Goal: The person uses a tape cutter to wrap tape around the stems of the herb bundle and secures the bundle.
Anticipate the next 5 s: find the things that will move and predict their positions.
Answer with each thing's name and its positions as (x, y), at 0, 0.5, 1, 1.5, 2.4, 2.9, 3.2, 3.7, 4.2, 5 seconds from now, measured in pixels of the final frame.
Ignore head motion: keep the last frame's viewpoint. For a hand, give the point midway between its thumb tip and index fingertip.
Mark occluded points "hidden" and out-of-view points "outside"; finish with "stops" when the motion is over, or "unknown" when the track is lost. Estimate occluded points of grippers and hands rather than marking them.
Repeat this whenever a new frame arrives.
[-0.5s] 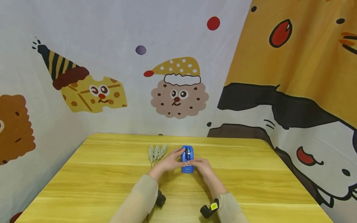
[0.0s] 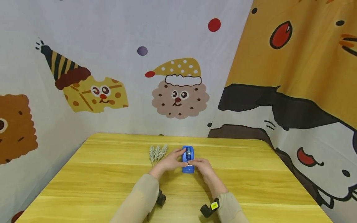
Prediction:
clear tape strip: hidden (189, 161) (189, 161) (189, 163) (189, 166) (190, 168) (190, 170) (190, 172) (191, 174) (191, 180)
right hand: (189, 163) (189, 162) (189, 163) (190, 165) (191, 172) (191, 176) (191, 177) (191, 180) (192, 184) (193, 194)

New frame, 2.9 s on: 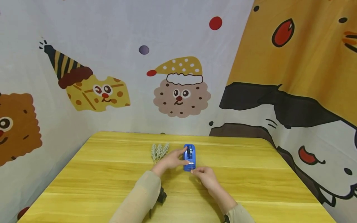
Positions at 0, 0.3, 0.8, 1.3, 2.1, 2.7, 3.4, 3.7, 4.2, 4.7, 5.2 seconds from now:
pale green herb bundle: (157, 158) (157, 158) (157, 158) (157, 158) (157, 158) (157, 158) (157, 158) (157, 158) (157, 158) (157, 158) (160, 171)
clear tape strip: (191, 167) (192, 168) (192, 170) (192, 172) (193, 178) (193, 181) stops
right hand: (192, 174) (192, 175) (193, 178) (193, 182) (194, 192) (195, 197) stops

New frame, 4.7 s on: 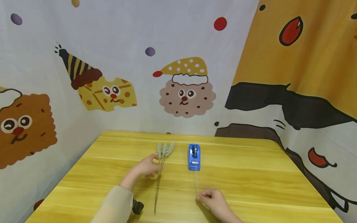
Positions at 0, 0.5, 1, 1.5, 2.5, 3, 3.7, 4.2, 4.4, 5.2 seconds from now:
pale green herb bundle: (161, 168) (161, 168) (160, 168) (160, 167) (158, 159) (158, 158) (159, 161) (142, 171) (139, 178) (180, 178)
clear tape strip: (197, 182) (196, 182) (197, 181) (196, 182) (196, 182) (196, 181) (196, 180) (198, 176) (197, 174) (197, 171)
left hand: (162, 163) (162, 170) (162, 172) (161, 177) (160, 169) (161, 167) (157, 169) (137, 178) (135, 184) (176, 181)
right hand: (198, 199) (198, 199) (198, 199) (197, 199) (197, 199) (198, 199) (199, 196) (201, 190) (201, 186) (200, 180)

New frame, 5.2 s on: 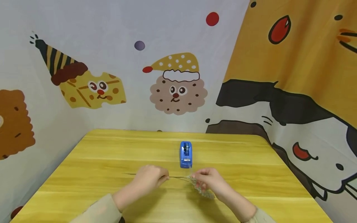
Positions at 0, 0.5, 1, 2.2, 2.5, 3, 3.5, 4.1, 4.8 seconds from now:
pale green herb bundle: (173, 177) (187, 177) (190, 182) (193, 179) (193, 179) (193, 181) stops
left hand: (168, 181) (185, 181) (187, 184) (188, 182) (187, 185) (187, 186) (186, 186) (186, 186) (190, 187)
right hand: (192, 178) (192, 181) (191, 185) (190, 182) (190, 184) (191, 182) (189, 184) (188, 187) (199, 180)

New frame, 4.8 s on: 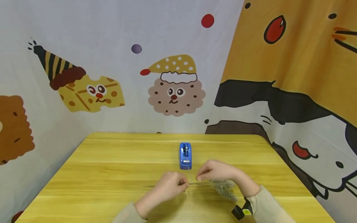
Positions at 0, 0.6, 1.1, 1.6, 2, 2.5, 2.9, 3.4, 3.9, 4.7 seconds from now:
left hand: (189, 188) (189, 189) (184, 188) (183, 188) (182, 188) (183, 187) (183, 185) (183, 183) (182, 183) (182, 180)
right hand: (198, 181) (199, 190) (198, 189) (199, 188) (197, 187) (197, 186) (198, 185) (198, 184) (195, 184) (195, 182)

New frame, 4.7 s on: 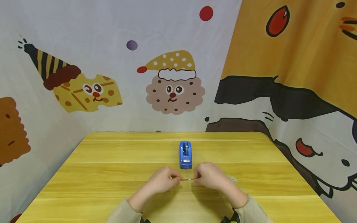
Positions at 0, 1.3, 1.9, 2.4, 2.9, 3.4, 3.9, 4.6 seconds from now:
right hand: (196, 183) (193, 181) (196, 180) (193, 179) (196, 179) (195, 178) stops

